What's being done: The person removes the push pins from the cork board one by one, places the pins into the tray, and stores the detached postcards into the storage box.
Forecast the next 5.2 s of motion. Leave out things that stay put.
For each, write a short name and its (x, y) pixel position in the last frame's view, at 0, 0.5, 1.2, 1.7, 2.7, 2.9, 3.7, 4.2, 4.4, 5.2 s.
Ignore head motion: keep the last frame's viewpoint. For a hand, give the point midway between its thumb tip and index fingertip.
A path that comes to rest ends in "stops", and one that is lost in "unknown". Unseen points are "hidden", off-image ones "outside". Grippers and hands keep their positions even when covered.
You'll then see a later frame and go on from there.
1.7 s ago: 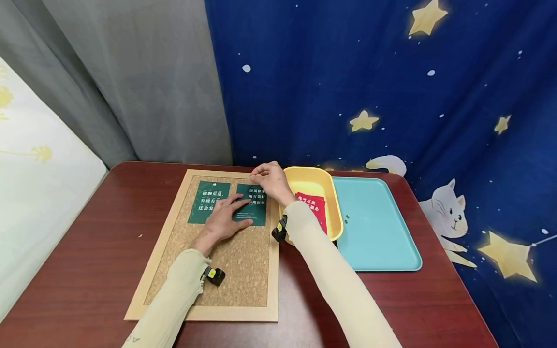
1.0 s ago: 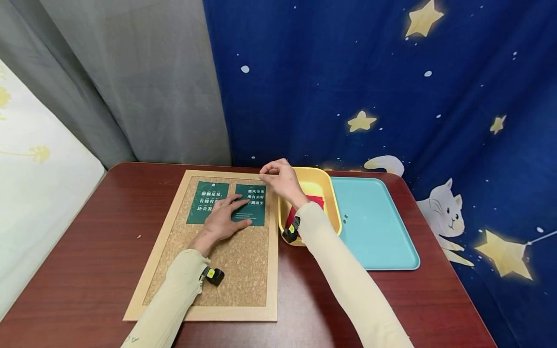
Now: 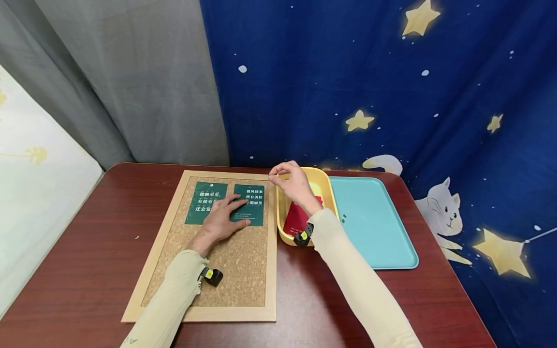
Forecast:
small metal push pin: (270, 178) (280, 177) (295, 181) (307, 183) (327, 185) (333, 189) (346, 199) (343, 210) (343, 210) hidden
right hand: (264, 177) (276, 177) (291, 180) (303, 181) (324, 184) (329, 187) (342, 197) (344, 198) (343, 197) (331, 193)

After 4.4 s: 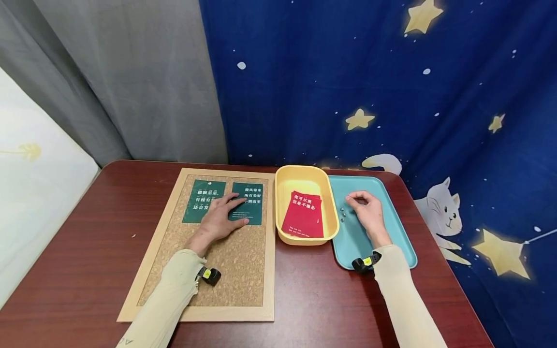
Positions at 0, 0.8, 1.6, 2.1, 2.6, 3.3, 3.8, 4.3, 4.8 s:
right hand: (343, 197) (330, 193) (324, 195) stops

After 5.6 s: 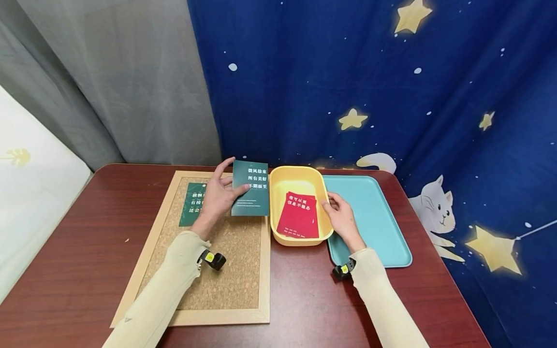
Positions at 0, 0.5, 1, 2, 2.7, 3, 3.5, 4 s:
green postcard with white text: (250, 189) (269, 195) (280, 200) (290, 202) (297, 210) (297, 210) (298, 211) (295, 216)
left hand: (237, 171) (256, 178) (267, 182) (278, 185) (287, 194) (289, 196) (290, 197) (284, 196)

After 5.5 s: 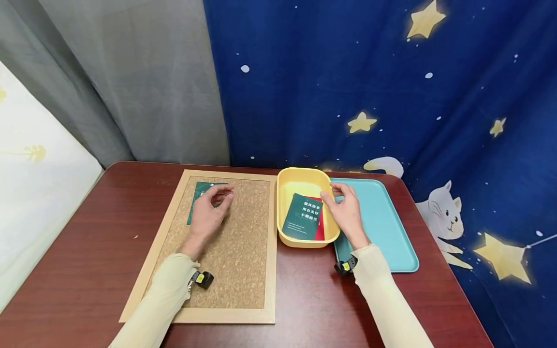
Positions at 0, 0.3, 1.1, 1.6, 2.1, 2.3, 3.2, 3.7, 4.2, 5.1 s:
left hand: (227, 191) (217, 194) (203, 204) (202, 206) stops
right hand: (321, 189) (307, 187) (276, 191) (261, 192) (249, 192) (243, 191) (224, 190) (214, 198) (213, 194) (208, 187)

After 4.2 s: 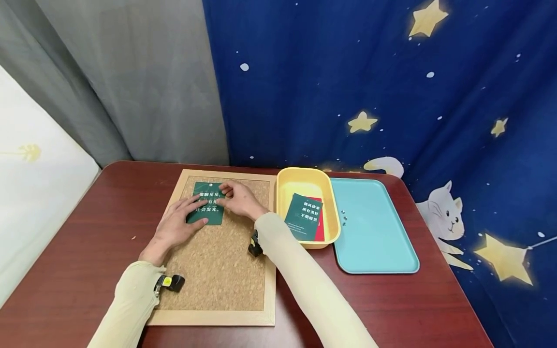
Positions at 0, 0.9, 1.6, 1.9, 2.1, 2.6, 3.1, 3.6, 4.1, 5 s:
small metal push pin: (211, 185) (211, 185) (211, 185) (211, 185) (211, 185) (210, 185) (211, 186) (211, 186) (213, 185) (225, 175)
right hand: (212, 194) (207, 187) (205, 186) (204, 185) (204, 185) (204, 185) (205, 187) (205, 187) (206, 186) (219, 175)

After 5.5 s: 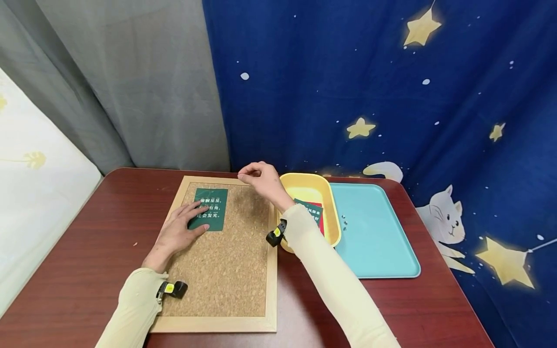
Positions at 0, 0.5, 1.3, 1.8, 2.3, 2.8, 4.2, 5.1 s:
small metal push pin: (238, 176) (254, 176) (289, 176) (313, 183) (330, 188) (342, 196) (348, 213) hidden
right hand: (234, 176) (249, 176) (284, 177) (309, 182) (325, 187) (337, 193) (345, 202) (326, 203)

